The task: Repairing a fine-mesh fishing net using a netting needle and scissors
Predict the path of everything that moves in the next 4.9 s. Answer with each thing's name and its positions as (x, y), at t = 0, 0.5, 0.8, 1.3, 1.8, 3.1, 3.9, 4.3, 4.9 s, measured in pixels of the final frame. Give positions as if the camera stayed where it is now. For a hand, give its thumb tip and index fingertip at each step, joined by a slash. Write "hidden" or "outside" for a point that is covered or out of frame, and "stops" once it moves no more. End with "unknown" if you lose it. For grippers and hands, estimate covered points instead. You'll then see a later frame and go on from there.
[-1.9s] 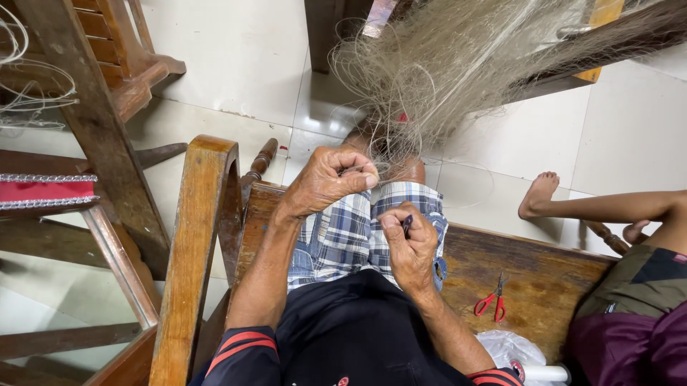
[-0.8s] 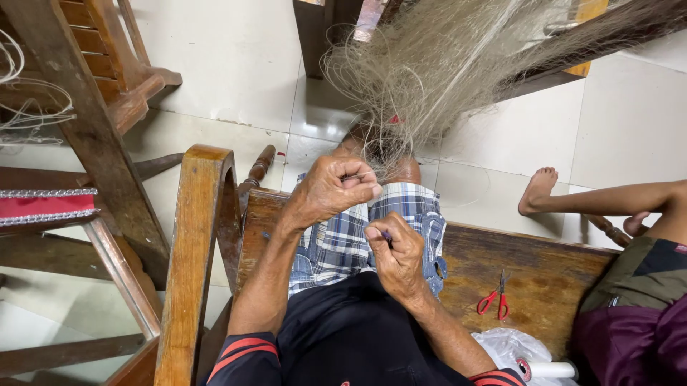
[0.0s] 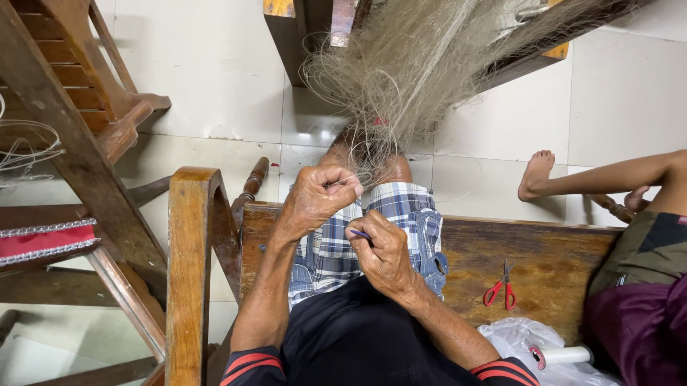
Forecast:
purple netting needle: (363, 235) (364, 235) (363, 236) (370, 238) (366, 238) (404, 221) (436, 204) (462, 219) (504, 117)
fine-mesh fishing net: (408, 64) (409, 66) (406, 66) (409, 65) (410, 65) (395, 76) (395, 66) (412, 77) (418, 100)
left hand: (360, 192)/(359, 191) (364, 180)/(365, 184) (369, 189)/(367, 186) (367, 184)/(364, 188) (365, 179)/(358, 189) (321, 155)/(331, 149) (292, 145)/(306, 141) (283, 139)/(295, 130) (299, 145)/(304, 135)
right hand: (351, 228)/(349, 237) (355, 229)/(351, 237) (353, 229)/(349, 238) (359, 230)/(356, 240) (362, 229)/(360, 239) (386, 211)/(382, 219) (443, 199)/(434, 192) (476, 216)/(468, 205) (529, 47)/(475, 81)

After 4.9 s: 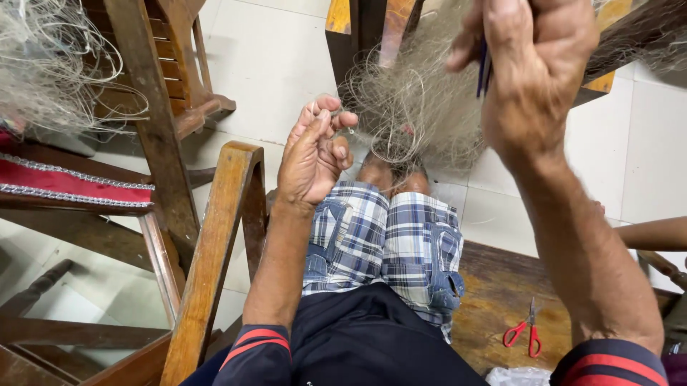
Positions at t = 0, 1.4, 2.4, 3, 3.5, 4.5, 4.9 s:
purple netting needle: (484, 59) (457, 185) (420, 133) (381, 116) (415, 125) (447, 162) (431, 173)
fine-mesh fishing net: (435, 86) (442, 78) (421, 67) (409, 61) (415, 71) (421, 75) (420, 75)
left hand: (327, 113)/(333, 107) (346, 154)/(343, 143) (332, 145)/(330, 131) (328, 138)/(330, 131) (344, 139)/(345, 131) (337, 139)/(341, 125) (345, 141)/(347, 126)
right hand: outside/(463, 32) (461, 176)/(454, 171) (413, 134)/(410, 126) (391, 102)/(391, 107) (416, 128)/(416, 121) (451, 158)/(463, 149) (434, 168)/(431, 161)

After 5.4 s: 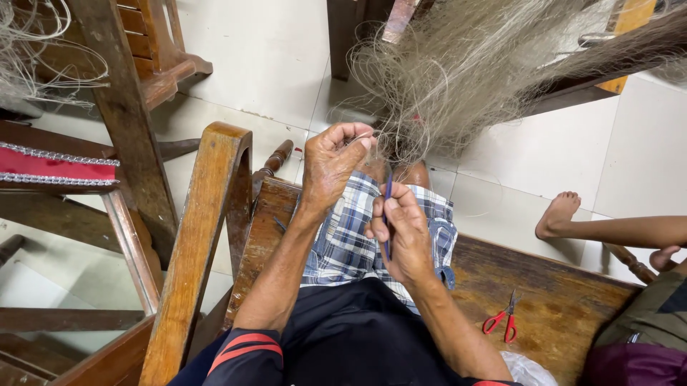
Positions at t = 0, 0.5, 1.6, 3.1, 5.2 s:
purple netting needle: (388, 214) (396, 218) (408, 245) (453, 241) (436, 353)
fine-mesh fishing net: (455, 69) (460, 69) (476, 71) (481, 72) (474, 74)
left hand: (367, 140)/(367, 126) (350, 150)/(338, 129) (413, 182)/(412, 183) (359, 147)/(364, 138) (335, 171)/(334, 157)
right hand: (391, 201)/(382, 187) (383, 216)/(373, 208) (396, 236)/(387, 236) (455, 244)/(438, 239) (534, 320)/(553, 293)

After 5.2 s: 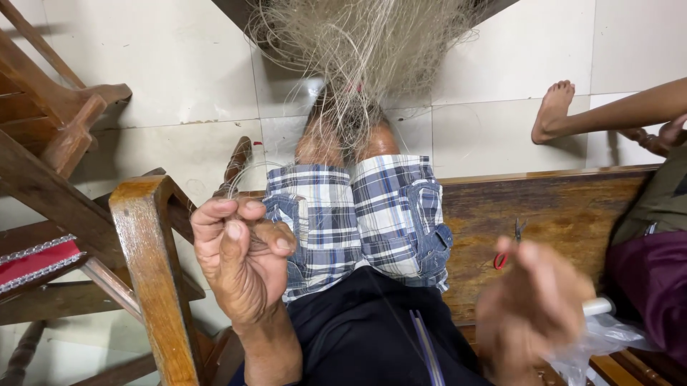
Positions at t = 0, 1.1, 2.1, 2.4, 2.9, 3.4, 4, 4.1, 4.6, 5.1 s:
red-handled scissors: (512, 242) (510, 253) (496, 239) (476, 207) (454, 199) (455, 184) (453, 190) (451, 192) (404, 212) (396, 219)
fine-mesh fishing net: (363, 41) (335, 63) (361, 43) (361, 39) (358, 45) (358, 46) (345, 50) (343, 50) stops
left hand: (237, 227)/(231, 210) (242, 235)/(242, 213) (255, 220)/(256, 200) (255, 218)/(259, 200) (254, 218)/(258, 199) (259, 217)/(263, 199) (259, 214)/(259, 195) (259, 213)/(255, 194) (243, 211)/(243, 192) (238, 213)/(239, 194)
right hand: (515, 313)/(530, 279) (487, 247)/(506, 251) (475, 237)/(481, 231) (459, 220)/(455, 203) (485, 219)/(433, 204) (434, 211)/(433, 183) (444, 197)/(451, 190) (442, 201)/(442, 192) (404, 221)/(396, 217) (395, 225)/(390, 210)

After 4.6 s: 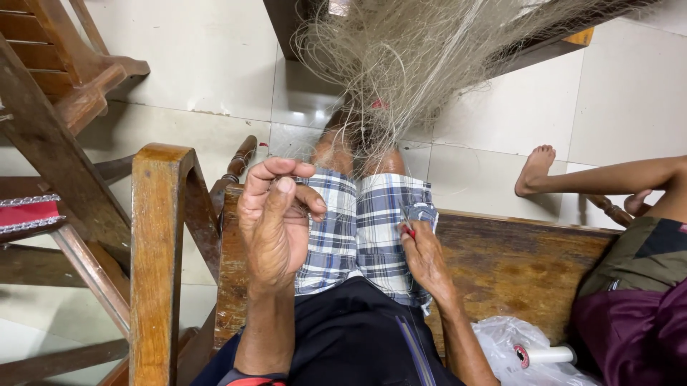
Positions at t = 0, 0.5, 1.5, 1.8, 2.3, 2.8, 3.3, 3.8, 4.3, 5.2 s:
red-handled scissors: (408, 226) (398, 231) (427, 242) (429, 244) (394, 240) (393, 229) (389, 227) (388, 224) (400, 232) (466, 275)
left hand: (286, 182)/(288, 165) (279, 183)/(283, 167) (307, 176)/(308, 161) (311, 184)/(312, 167) (311, 185)/(314, 166) (311, 185)/(315, 167) (311, 182)/(316, 166) stops
right hand: (407, 234)/(399, 230) (397, 237)/(394, 222) (412, 253)/(425, 225) (400, 247)/(434, 214) (378, 240)/(407, 202) (382, 225)/(406, 193) (379, 219)/(401, 193) (381, 219)/(398, 193) (389, 224)/(404, 197) (453, 283)/(470, 270)

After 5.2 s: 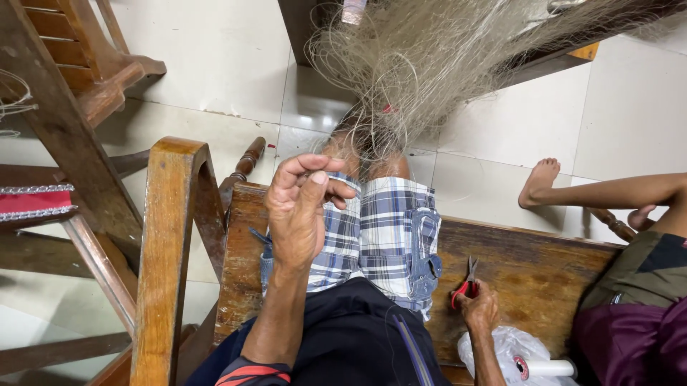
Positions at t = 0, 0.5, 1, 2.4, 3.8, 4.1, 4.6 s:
red-handled scissors: (468, 283) (467, 287) (478, 293) hidden hidden hidden hidden
fine-mesh fishing net: (425, 60) (437, 39) (448, 50) (442, 87) stops
left hand: (322, 176)/(324, 166) (310, 171)/(313, 159) (317, 183)/(307, 155) (340, 205)/(338, 208) (252, 171)/(260, 154) (255, 181)/(260, 154) (248, 189)/(250, 156)
right hand: (454, 291)/(471, 278) (452, 297)/(473, 293) (415, 256)/(373, 241) (531, 229)/(523, 226) (538, 238)/(527, 238) (529, 234)/(519, 236) (524, 233)/(514, 233)

